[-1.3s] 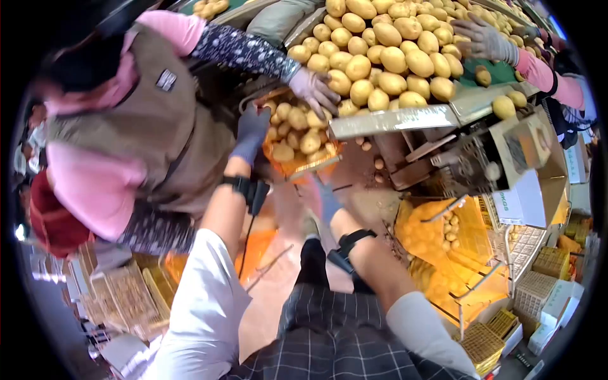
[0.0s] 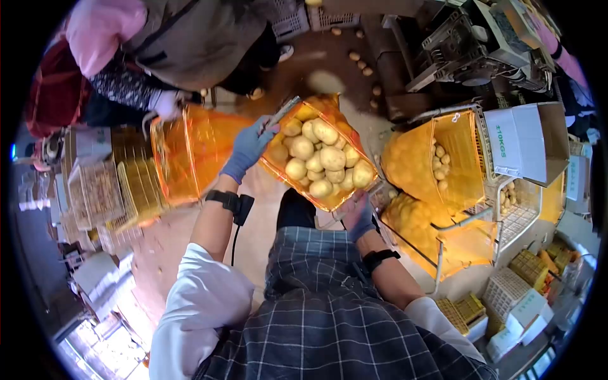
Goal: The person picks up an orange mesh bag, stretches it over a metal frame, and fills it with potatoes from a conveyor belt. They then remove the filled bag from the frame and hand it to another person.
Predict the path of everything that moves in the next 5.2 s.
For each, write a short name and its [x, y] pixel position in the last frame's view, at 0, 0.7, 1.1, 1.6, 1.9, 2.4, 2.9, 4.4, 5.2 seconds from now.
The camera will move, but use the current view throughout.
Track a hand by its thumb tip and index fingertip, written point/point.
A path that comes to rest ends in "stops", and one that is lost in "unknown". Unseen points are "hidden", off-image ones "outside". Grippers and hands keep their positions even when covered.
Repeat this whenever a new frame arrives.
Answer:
orange mesh bag filled with potatoes: [318, 155] [291, 238] [256, 264] [218, 255] [185, 342] stops
metal bag-holding frame: [318, 163] [336, 206] [297, 231] [275, 218] [280, 212] [294, 197] [284, 190] [291, 190] [282, 180]
left hand: [278, 127]/[274, 121] [253, 249]/[252, 241] [261, 298]/[266, 294] [240, 293]/[243, 291] [265, 278]/[272, 270] [288, 286]/[286, 281] [281, 287]/[295, 294] [200, 259]/[196, 259] [365, 353]/[370, 351]
right hand: [359, 189]/[356, 199] [340, 239]/[343, 247] [254, 237]/[255, 222] [205, 212]/[204, 197] [237, 208]/[245, 210] [241, 173]/[241, 166] [220, 192]/[221, 184] [308, 236]/[310, 238] [296, 245]/[301, 251]

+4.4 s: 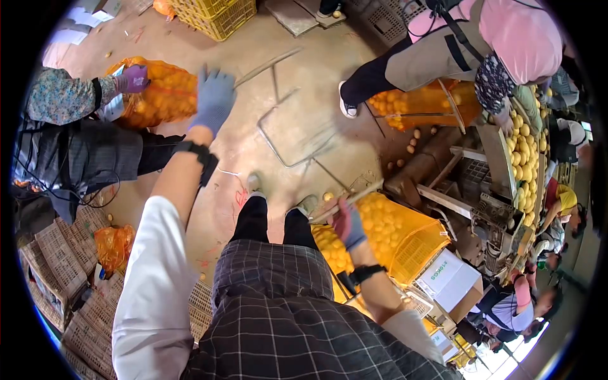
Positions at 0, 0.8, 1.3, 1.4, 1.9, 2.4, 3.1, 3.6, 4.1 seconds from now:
metal bag-holding frame: [299, 138] [301, 124] stops
empty orange mesh bag: hidden outside outside outside [176, 379] outside [143, 338] [180, 235] [222, 178]
left hand: [237, 88]/[232, 81] [220, 321]/[224, 322] [226, 350]/[234, 348] [200, 372]/[206, 370] [150, 374]/[151, 375] outside [139, 364]/[138, 356] [170, 325]/[167, 319] [137, 207]/[131, 192]
right hand: [348, 193]/[342, 195] [318, 185]/[305, 192] [289, 176]/[283, 179] [263, 197]/[257, 199] [185, 299]/[182, 295] [188, 288]/[189, 283] [158, 344]/[158, 339] [213, 321]/[216, 313] [220, 288]/[229, 271]

